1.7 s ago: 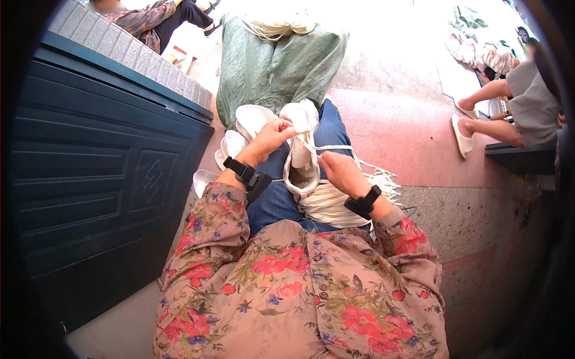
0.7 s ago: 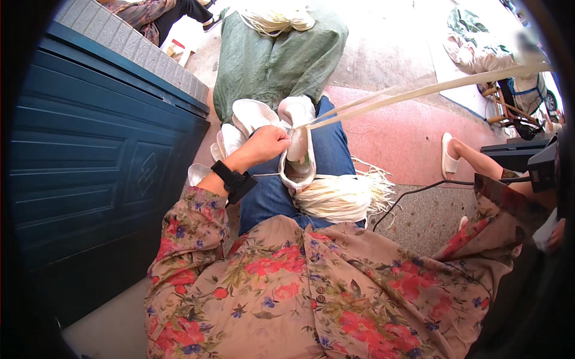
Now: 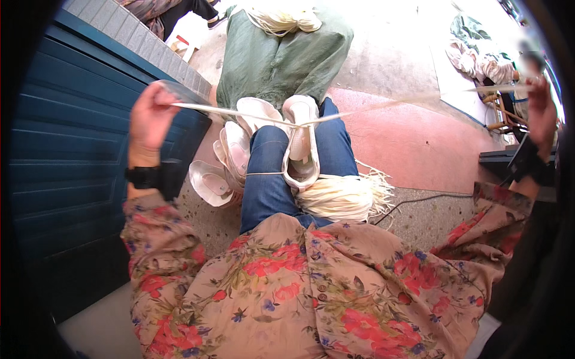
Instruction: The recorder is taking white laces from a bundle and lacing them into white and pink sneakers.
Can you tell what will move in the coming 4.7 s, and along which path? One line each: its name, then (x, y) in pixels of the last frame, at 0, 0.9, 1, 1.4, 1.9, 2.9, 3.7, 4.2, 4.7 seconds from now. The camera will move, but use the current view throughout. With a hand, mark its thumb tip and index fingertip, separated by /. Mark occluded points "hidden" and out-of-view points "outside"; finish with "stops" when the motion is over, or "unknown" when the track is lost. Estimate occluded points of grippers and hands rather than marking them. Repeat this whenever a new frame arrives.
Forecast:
white shoelace: (297, 126) (303, 129) (303, 129) (306, 130) (308, 129) (317, 124) (323, 138) (311, 124) (295, 134)
left hand: (156, 89)/(156, 101) (297, 135)/(300, 138) (303, 134)/(307, 137) (303, 132)/(309, 135) (302, 127)/(295, 126) (322, 119)/(319, 119) (337, 123)/(327, 129) (166, 61)/(171, 53) (255, 136)/(263, 135)
right hand: (542, 89)/(535, 78) (321, 134)/(321, 136) (320, 134)/(320, 136) (316, 133)/(317, 134) (314, 142)/(320, 140) (311, 145)/(311, 141) unknown

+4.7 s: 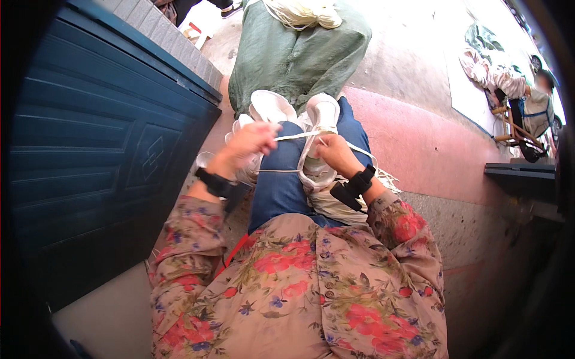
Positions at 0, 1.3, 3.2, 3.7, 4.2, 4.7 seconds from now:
white shoelace: (314, 133) (316, 129) hidden hidden (350, 129) (323, 136)
left hand: (273, 133)/(281, 132) (313, 130)/(306, 131) (339, 168)/(343, 157) (332, 159)/(332, 155) (323, 123)/(329, 123) (144, 105)/(152, 105)
right hand: (316, 147)/(315, 151) (318, 142)/(314, 136) unknown

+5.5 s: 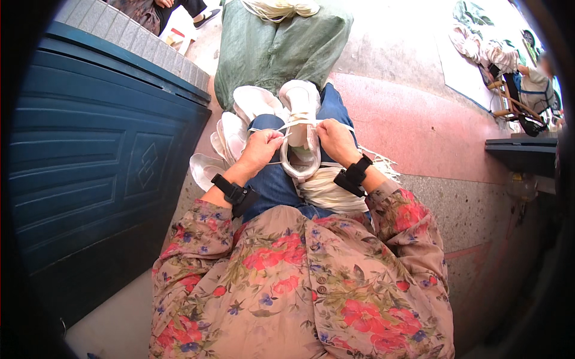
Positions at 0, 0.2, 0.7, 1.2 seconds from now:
left hand: (281, 140)/(285, 139) (278, 137)/(279, 135) (283, 128)/(280, 130) (297, 128)/(291, 131)

